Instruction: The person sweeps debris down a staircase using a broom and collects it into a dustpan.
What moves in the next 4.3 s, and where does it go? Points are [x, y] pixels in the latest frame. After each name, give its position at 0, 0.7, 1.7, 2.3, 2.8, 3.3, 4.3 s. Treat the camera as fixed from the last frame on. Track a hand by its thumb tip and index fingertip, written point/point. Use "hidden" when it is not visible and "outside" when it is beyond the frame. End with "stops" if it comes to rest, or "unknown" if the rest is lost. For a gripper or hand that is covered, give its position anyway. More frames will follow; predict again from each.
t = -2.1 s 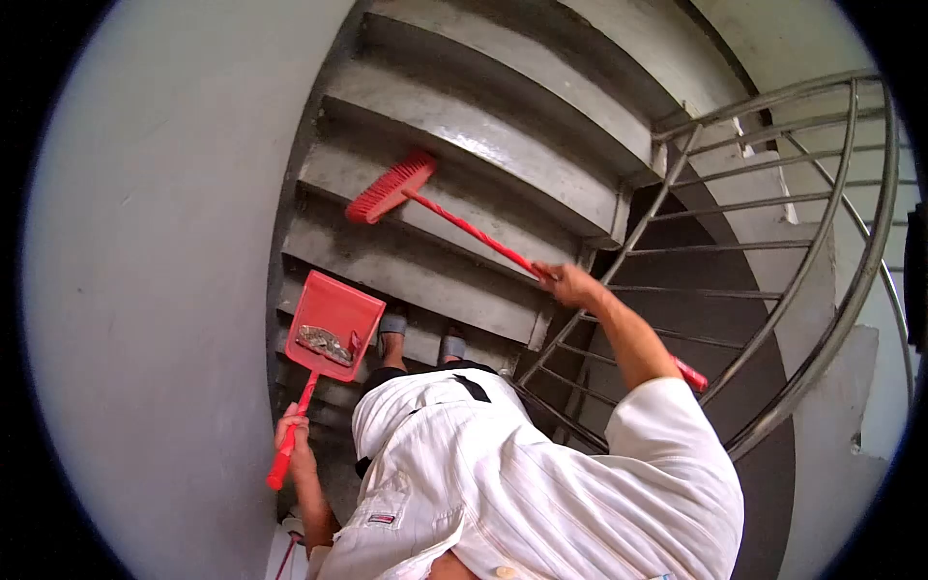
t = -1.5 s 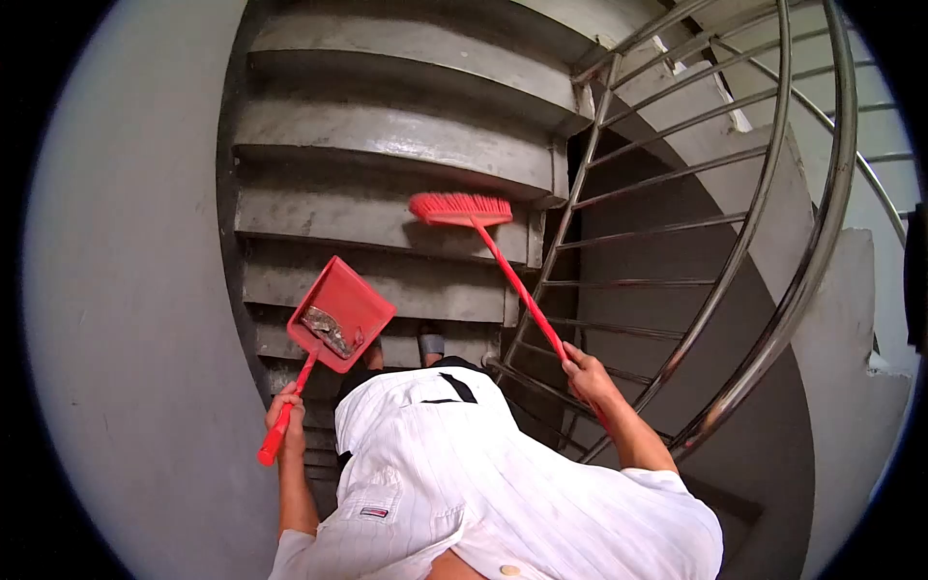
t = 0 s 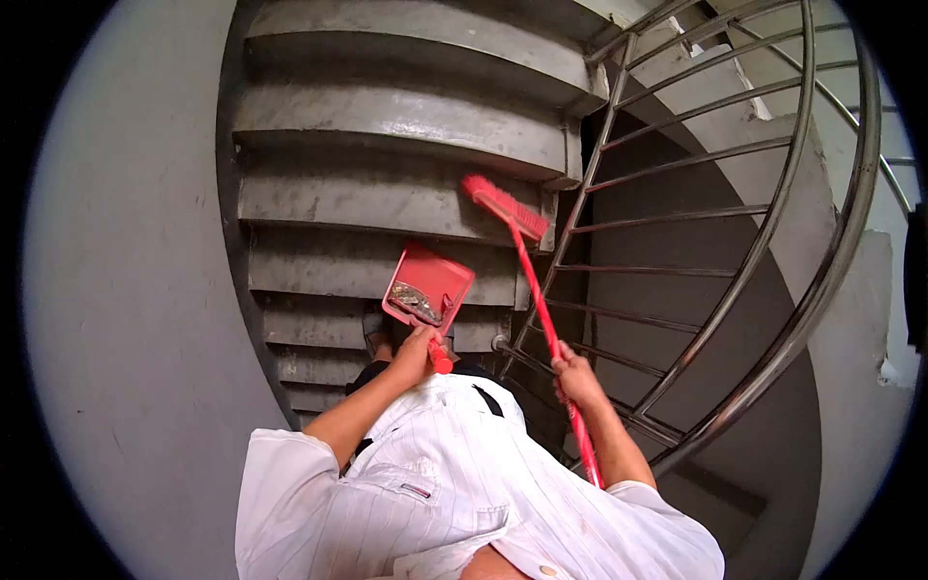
red broom: [528, 270] [493, 300] [253, 355] [283, 340] [305, 301] [460, 300] [499, 313]
red long-handled dustpan: [428, 294] [417, 306] [278, 420] [249, 422] [281, 383] [307, 339] [403, 304]
left hand: [442, 346]/[436, 338] [447, 347]/[450, 350] [332, 486]/[326, 479] [286, 487]/[281, 482] [300, 458]/[297, 453] [301, 423]/[300, 421] [339, 377]/[335, 378]
right hand: [553, 359]/[558, 341] [542, 399]/[540, 378] [303, 356]/[287, 344] [349, 369]/[338, 347] [353, 334]/[344, 315] [509, 361]/[508, 338] [534, 380]/[533, 356]

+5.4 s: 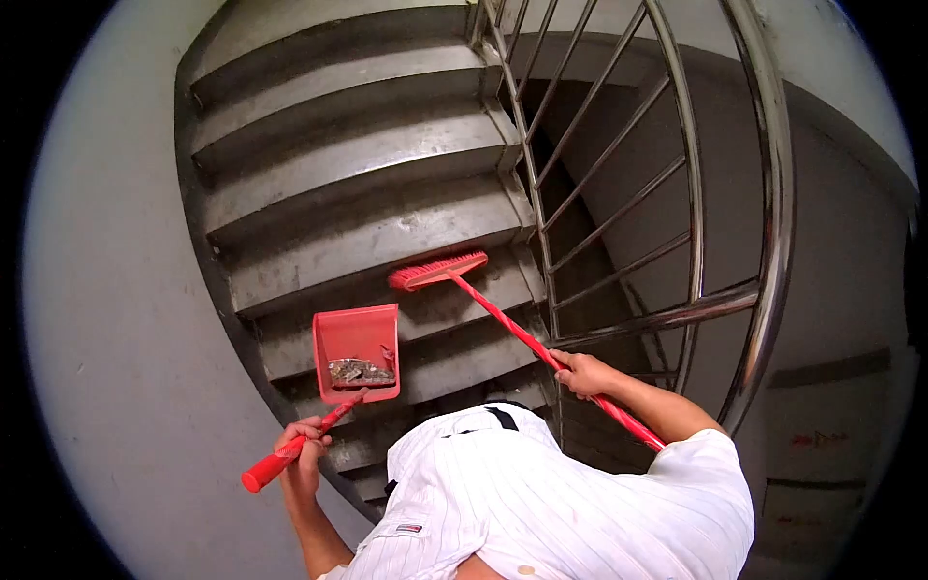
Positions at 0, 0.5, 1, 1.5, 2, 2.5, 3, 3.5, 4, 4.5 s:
red broom: [500, 316] [500, 326] [507, 325] [523, 324] [521, 328] [518, 328] [515, 321] [504, 303] [510, 300] [496, 338]
red long-handled dustpan: [357, 360] [362, 373] [374, 367] [379, 364] [392, 353] [396, 359] [395, 361] [393, 356] [372, 366] [373, 356]
left hand: [314, 439]/[314, 438] [316, 443]/[316, 441] [327, 439]/[328, 439] [342, 435]/[341, 431] [349, 421]/[350, 417] [355, 422]/[355, 418] [355, 424]/[355, 420] [359, 423]/[359, 420] [347, 422]/[348, 420] [354, 414]/[350, 411]
right hand: [558, 378]/[550, 349] [566, 416]/[565, 384] [560, 383]/[552, 355] [565, 383]/[561, 359] [561, 389]/[560, 367] [560, 402]/[559, 376] [560, 394]/[558, 367] [559, 347]/[547, 325] [552, 353]/[550, 330] [538, 406]/[539, 383]

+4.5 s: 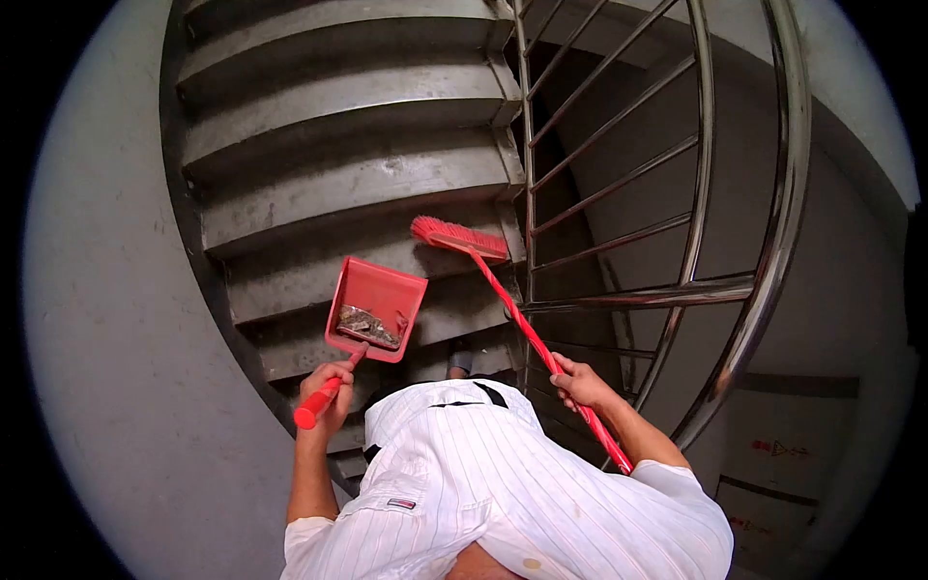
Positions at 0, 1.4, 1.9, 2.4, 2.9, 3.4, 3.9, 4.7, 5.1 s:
red broom: [509, 302] [511, 300] [511, 307] [516, 302] [519, 296] [485, 302] [470, 289] [394, 287] [482, 286]
red long-handled dustpan: [374, 315] [391, 316] [396, 316] [404, 316] [403, 304] [394, 313] [360, 326] [352, 342] [358, 335]
left hand: [348, 384]/[345, 381] [360, 382]/[358, 377] [365, 379]/[364, 375] [371, 379]/[370, 374] [367, 366]/[368, 364] [364, 375]/[363, 373] [342, 398]/[341, 394] [332, 428]/[330, 422] [340, 418]/[340, 411]
right hand: [552, 380]/[551, 354] [540, 369]/[542, 343] [542, 387]/[544, 362] [546, 385]/[549, 359] [546, 381]/[550, 359] [534, 394]/[532, 366] [519, 354]/[512, 325] [462, 331]/[442, 312] [550, 352]/[540, 325]

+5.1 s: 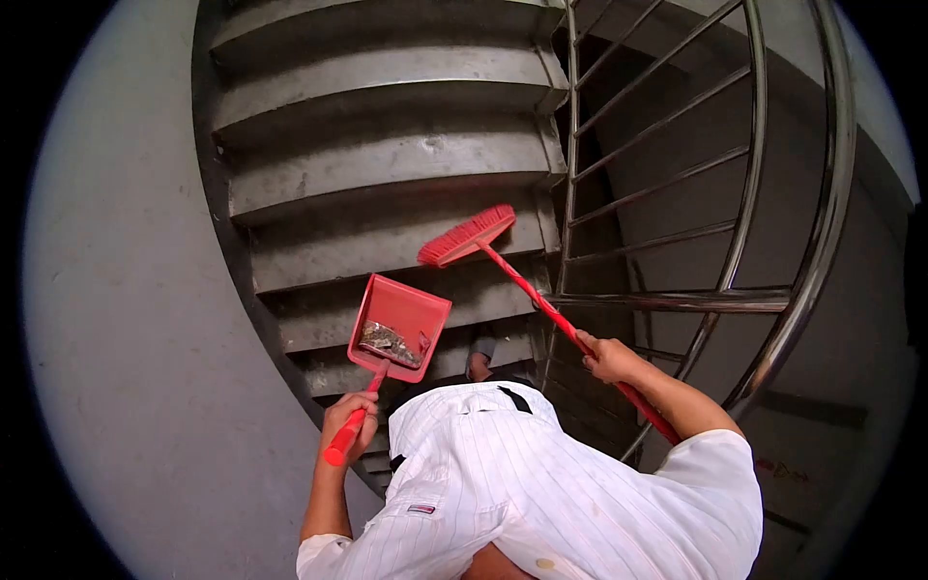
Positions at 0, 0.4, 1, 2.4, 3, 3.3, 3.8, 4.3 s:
red broom: [526, 287] [534, 281] [513, 270] [465, 344] [339, 401] [326, 421] [355, 480] [336, 409]
red long-handled dustpan: [396, 332] [414, 332] [459, 308] [430, 330] [331, 427] [320, 474] [366, 535] [372, 511]
left hand: [370, 417]/[371, 410] [420, 412]/[418, 404] [495, 382]/[503, 371] [479, 391]/[488, 381] [376, 475]/[371, 470] [378, 517]/[376, 511] [416, 561]/[413, 560] [417, 536]/[415, 538]
right hand: [588, 363]/[581, 334] [581, 357]/[580, 330] [555, 336]/[554, 310] [525, 433]/[526, 408] [436, 493]/[435, 459] [439, 467]/[424, 442] [432, 480]/[410, 463] [401, 401]/[379, 392]

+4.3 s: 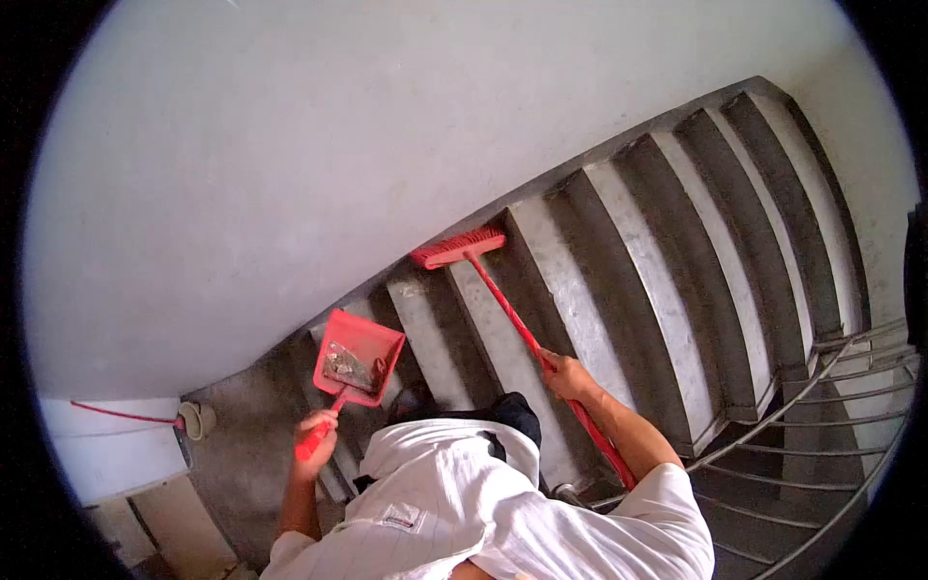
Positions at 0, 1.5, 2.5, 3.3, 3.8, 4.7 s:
red broom: [503, 302] [603, 379] [645, 462] [673, 480] [681, 487] [690, 494]
red long-handled dustpan: [357, 361] [443, 326] [580, 386] [625, 440] [639, 429] [646, 437]
left hand: [333, 427]/[333, 426] [388, 389]/[395, 384] [520, 427]/[528, 425] [578, 467]/[584, 466] [594, 462]/[601, 459] [608, 462]/[612, 460]
right hand: [547, 375]/[540, 348] [610, 468]/[614, 446] [629, 534]/[633, 515] [650, 539]/[657, 520] [659, 540]/[665, 522] [666, 543]/[671, 527]

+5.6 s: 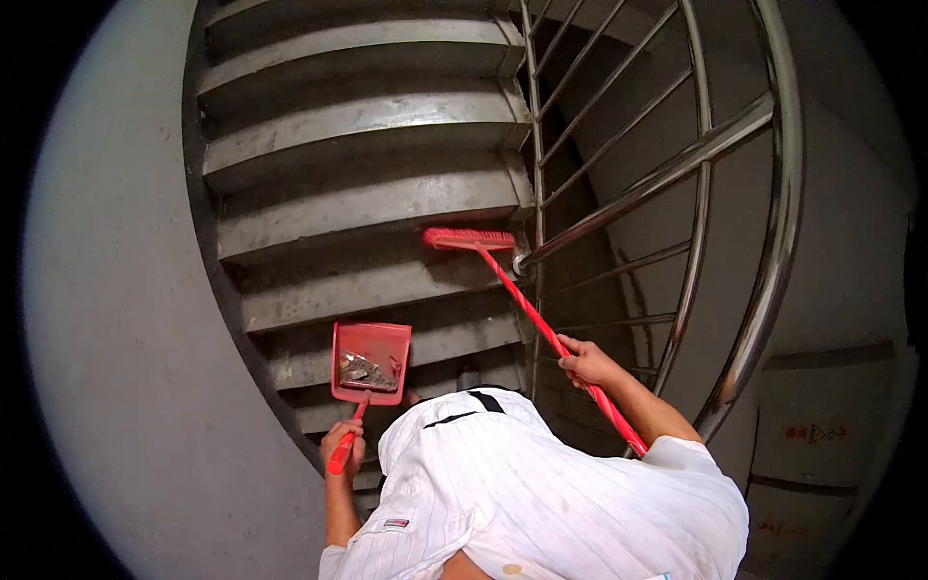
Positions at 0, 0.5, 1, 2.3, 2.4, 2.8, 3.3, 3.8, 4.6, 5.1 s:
red broom: [518, 293] [506, 308] [510, 295] [536, 289] [536, 290] [504, 329] [518, 328] [495, 315] [446, 321] [467, 304]
red long-handled dustpan: [370, 367] [367, 368] [377, 361] [440, 342] [450, 339] [424, 356] [470, 349] [453, 336] [415, 347] [407, 352]
left hand: [358, 438]/[358, 431] [356, 436]/[357, 431] [360, 427]/[360, 422] [416, 407]/[419, 401] [425, 402]/[431, 396] [415, 411]/[417, 404] [474, 408]/[477, 395] [478, 390]/[483, 381] [456, 405]/[460, 396] [453, 406]/[459, 398]
right hand: [559, 363]/[554, 334] [549, 380]/[545, 351] [550, 374]/[547, 345] [566, 359]/[563, 336] [564, 364]/[563, 341] [525, 406]/[529, 380] [548, 414]/[549, 388] [525, 389]/[527, 364] [508, 374]/[496, 350] [509, 371]/[511, 344]

